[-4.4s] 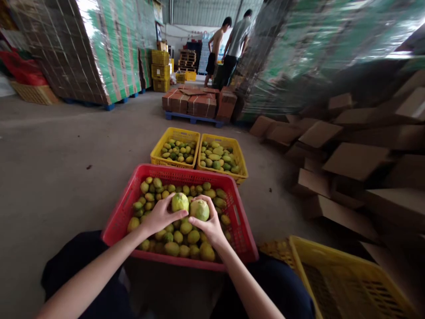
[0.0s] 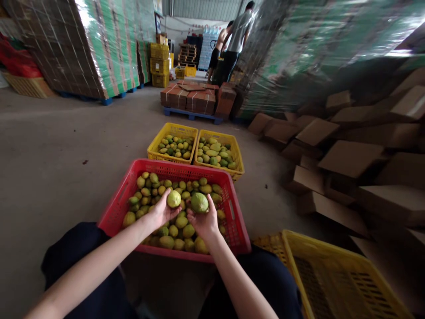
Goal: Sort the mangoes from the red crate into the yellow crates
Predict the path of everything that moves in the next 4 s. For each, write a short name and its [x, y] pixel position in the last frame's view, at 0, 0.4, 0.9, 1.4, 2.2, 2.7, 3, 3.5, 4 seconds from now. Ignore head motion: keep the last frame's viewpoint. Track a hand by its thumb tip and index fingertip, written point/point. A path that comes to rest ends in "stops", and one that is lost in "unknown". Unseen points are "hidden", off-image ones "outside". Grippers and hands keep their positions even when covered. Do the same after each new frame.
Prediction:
small yellow-green mango: [174, 199] [173, 186] [180, 195] [180, 196] [176, 191] [175, 194] [178, 195] [171, 201] [165, 213]
round green mango with a pale patch: [199, 202] [198, 198] [199, 198] [197, 197] [193, 196] [191, 203] [195, 199] [195, 208] [183, 219]
left hand: [171, 191]/[179, 199] [178, 192]/[174, 178] [185, 207]/[184, 187] [184, 209]/[185, 189] [176, 189]/[178, 185] [181, 198]/[178, 189] [183, 207]/[182, 187] [170, 189]/[181, 192] [159, 202]/[167, 196]
right hand: [205, 195]/[194, 199] [193, 198]/[201, 191] [189, 202]/[202, 188] [188, 204]/[202, 187] [197, 198]/[197, 190] [188, 202]/[189, 195] [186, 206]/[197, 191] [200, 196]/[191, 195] [191, 208]/[187, 204]

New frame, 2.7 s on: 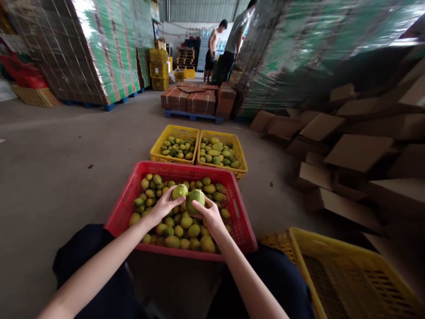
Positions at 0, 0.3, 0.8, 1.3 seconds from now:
small yellow-green mango: [179, 193] [182, 194] [176, 200] [170, 213]
round green mango with a pale patch: [195, 201] [199, 197] [200, 207] [188, 218]
left hand: [185, 197]/[182, 188] [187, 205]/[186, 185] [174, 189]/[184, 191] [164, 202]/[171, 196]
right hand: [192, 200]/[193, 194] [190, 204]/[200, 189] [203, 194]/[195, 193] [196, 207]/[192, 203]

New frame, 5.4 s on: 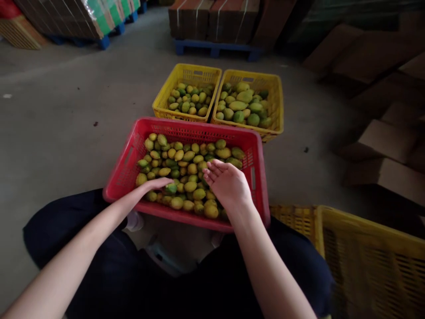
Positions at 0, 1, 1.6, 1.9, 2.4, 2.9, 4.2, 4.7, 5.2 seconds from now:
oblong green mango: hidden [243, 172] [237, 170] [228, 167] [217, 173] [211, 175] [194, 169] [183, 160] [173, 153]
large yellow mango: hidden hidden hidden [170, 148] [176, 162] [178, 172] [167, 177] [184, 180] [195, 165]
right hand: [218, 165]/[216, 162] [258, 162]/[245, 157] [251, 161]/[240, 159] [237, 159]/[234, 157] [229, 158]/[216, 167] [197, 187]/[227, 167] [185, 175]/[198, 162] [173, 183]/[188, 168] [187, 170]/[196, 156]

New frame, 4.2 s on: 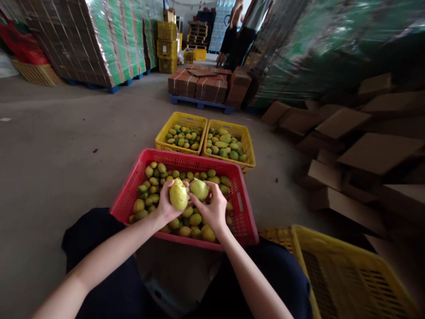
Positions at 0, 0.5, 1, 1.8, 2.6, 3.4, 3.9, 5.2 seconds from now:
oblong green mango: [199, 189] [191, 182] [183, 176] [186, 190] [189, 185] [183, 188] stops
large yellow mango: [179, 195] [187, 200] [200, 186] [202, 199] [205, 193] [204, 196] [202, 200] [202, 196]
left hand: [175, 180]/[183, 184] [186, 189]/[190, 185] [186, 183]/[181, 170] [188, 180]/[187, 183] [185, 178]/[189, 179] [180, 175]/[187, 179] stops
right hand: [193, 193]/[202, 184] [180, 202]/[189, 191] [194, 190]/[199, 180] [207, 187]/[201, 189] stops

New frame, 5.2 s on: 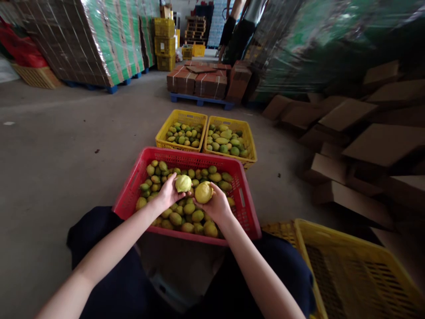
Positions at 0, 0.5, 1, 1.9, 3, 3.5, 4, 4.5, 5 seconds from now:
oblong green mango: [183, 183] [187, 180] [189, 183] [183, 185] [189, 257] hidden hidden hidden hidden
large yellow mango: [203, 192] [212, 184] [210, 186] [207, 193] [225, 190] [220, 191] [194, 218] [195, 237] [217, 201]
left hand: [178, 174]/[189, 176] [194, 194]/[191, 172] [195, 195]/[193, 179] [181, 177]/[189, 179] [207, 256]/[200, 260] [158, 146]/[168, 155] [161, 212]/[161, 206] [147, 218]/[148, 205] [146, 220]/[146, 209]
right hand: [209, 183]/[204, 184] [202, 188]/[217, 176] [199, 190]/[214, 181] [210, 179]/[203, 184] [231, 180]/[228, 180] [223, 180]/[221, 183] [189, 206]/[189, 210] [191, 222]/[189, 228] [218, 188]/[217, 188]

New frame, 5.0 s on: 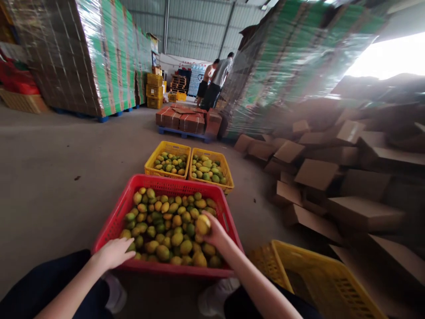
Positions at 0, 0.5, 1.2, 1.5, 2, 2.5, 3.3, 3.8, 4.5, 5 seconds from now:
green mango: hidden hidden hidden hidden hidden hidden [203, 253] [204, 258] [200, 247] [203, 209]
pale yellow-green mango: hidden hidden hidden hidden hidden hidden hidden hidden [157, 223] [176, 197]
left hand: [132, 252]/[131, 240] [129, 255]/[129, 242] [156, 235]/[155, 238] [162, 242]/[161, 240] [170, 217]/[176, 204] [155, 241]/[163, 227] [167, 226]/[167, 226] unknown
right hand: [203, 212]/[202, 212] [207, 211]/[205, 211] [206, 243]/[206, 231] [204, 251]/[200, 238] [204, 249]/[201, 236] [197, 251]/[195, 236] [207, 259]/[197, 243] [206, 263]/[197, 242] [206, 253]/[199, 240] [198, 214]/[200, 204]

